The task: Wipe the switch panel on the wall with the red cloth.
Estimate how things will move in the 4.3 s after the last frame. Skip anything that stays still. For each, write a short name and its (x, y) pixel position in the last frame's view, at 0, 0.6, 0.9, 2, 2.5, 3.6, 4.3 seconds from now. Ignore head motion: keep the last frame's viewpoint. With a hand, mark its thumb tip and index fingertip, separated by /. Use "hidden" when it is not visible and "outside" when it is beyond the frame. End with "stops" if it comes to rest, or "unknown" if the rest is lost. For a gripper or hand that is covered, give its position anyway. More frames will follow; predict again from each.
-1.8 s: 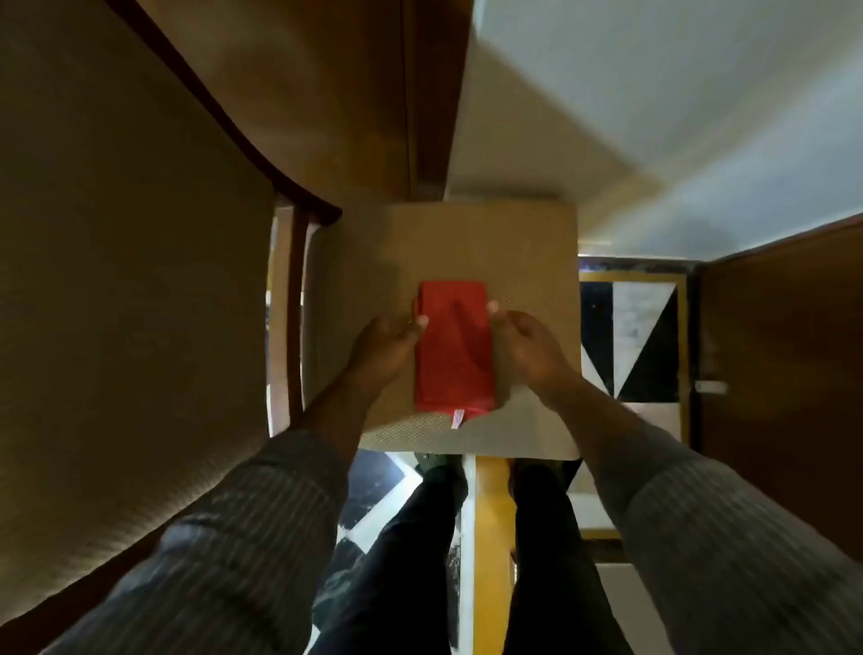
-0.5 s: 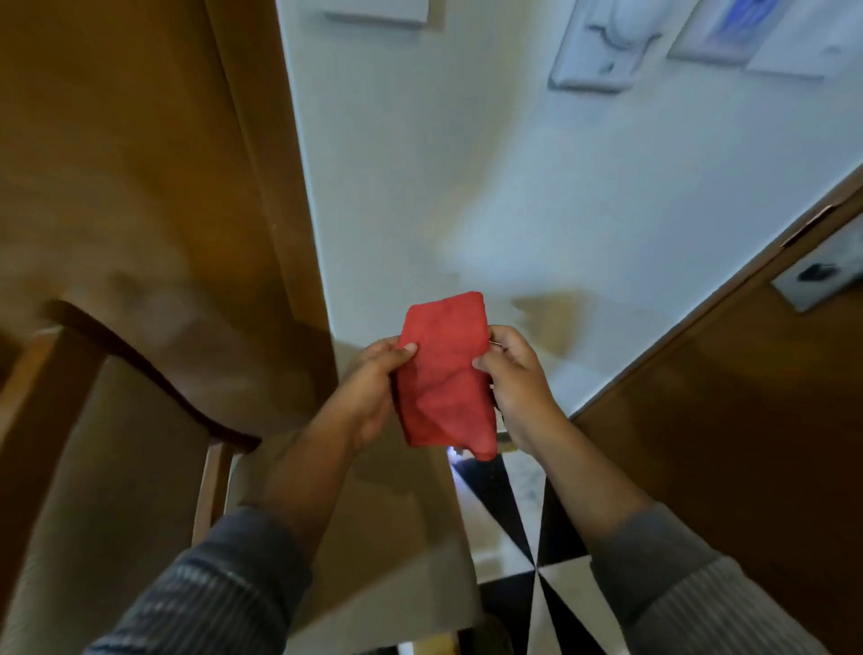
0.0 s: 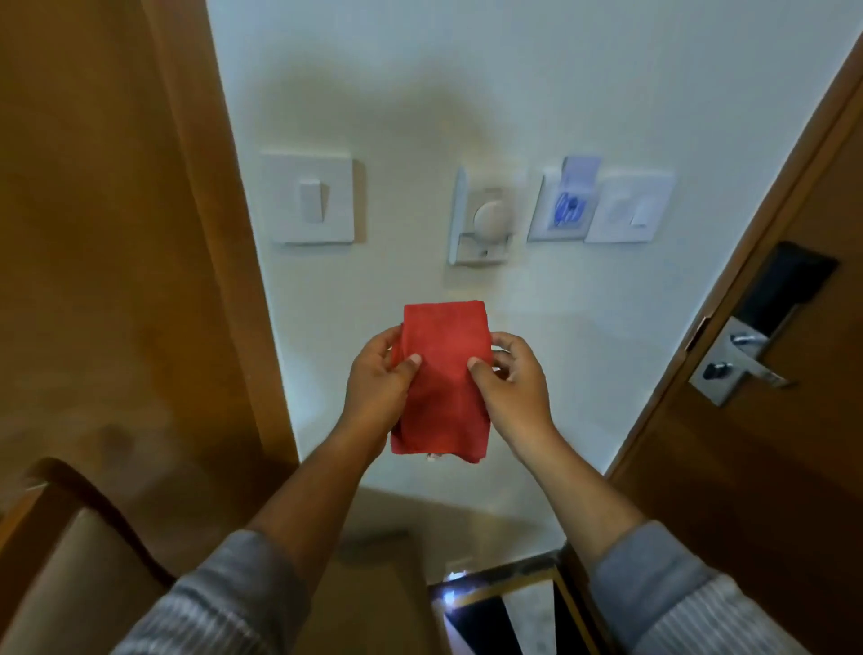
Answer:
folded red cloth: (444, 381) (593, 244) (588, 238) (584, 226) (587, 219) (586, 248) (589, 231)
left hand: (414, 350)/(406, 323) (544, 234)/(553, 204) (559, 220)/(549, 213) (526, 73)/outside (524, 64)/outside (522, 66)/outside (518, 62)/outside
right hand: (473, 356)/(480, 336) (610, 222)/(595, 218) (588, 216)/(592, 206) (516, 239)/(543, 186) (519, 231)/(542, 176) (529, 265)/(538, 222) (520, 244)/(557, 189)

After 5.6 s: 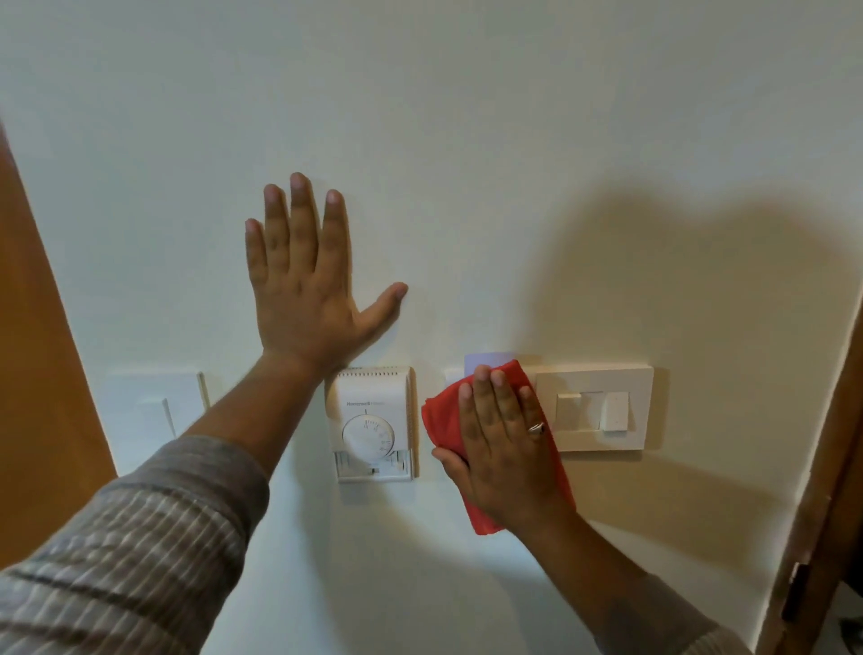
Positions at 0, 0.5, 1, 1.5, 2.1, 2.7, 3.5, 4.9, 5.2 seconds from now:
folded red cloth: (495, 446) (497, 452) (492, 453) (501, 461) (502, 450) (494, 450) (499, 451) (489, 463) (479, 492)
left hand: (396, 274)/(320, 189) (396, 272)/(314, 189) (395, 272)/(315, 189) (394, 273)/(317, 190) (394, 271)/(317, 190) (392, 269)/(316, 191) (394, 271)/(317, 190) (394, 273)/(321, 190) (378, 304)/(315, 240)
right hand: (437, 438)/(467, 374) (438, 451)/(451, 391) (434, 463)/(433, 404) (455, 461)/(441, 421) (454, 441)/(463, 390) (445, 442)/(452, 390) (449, 442)/(475, 380) (496, 420)/(533, 396) (483, 433)/(494, 443)

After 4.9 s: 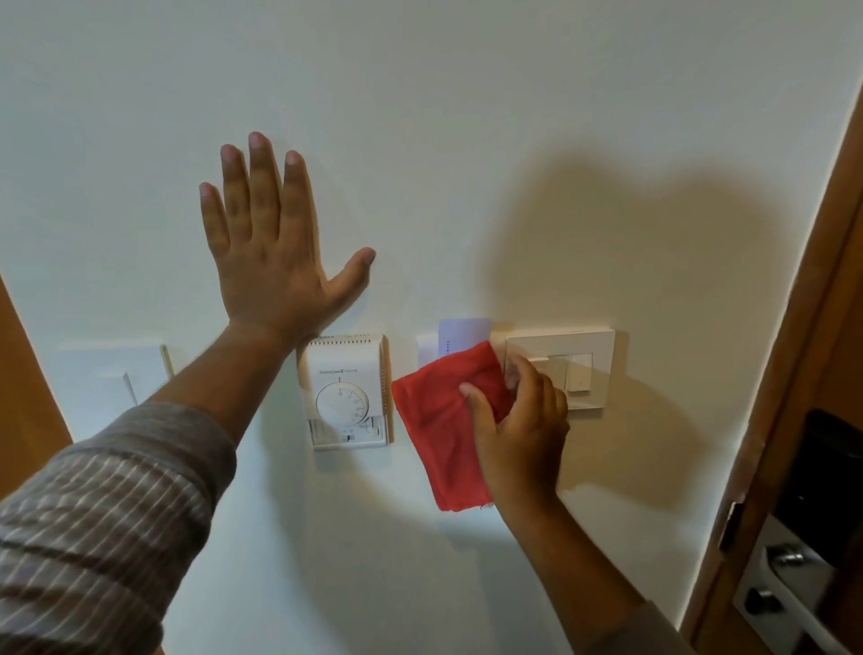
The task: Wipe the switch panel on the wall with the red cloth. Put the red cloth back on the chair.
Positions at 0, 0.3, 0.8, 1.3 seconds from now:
folded red cloth: (461, 425) (452, 452) (216, 644) outside
left hand: (364, 240)/(283, 152) (348, 271)/(280, 205) (188, 550)/(240, 544) outside
right hand: (467, 384)/(502, 361) (455, 397)/(466, 406) (252, 524)/(273, 513) outside

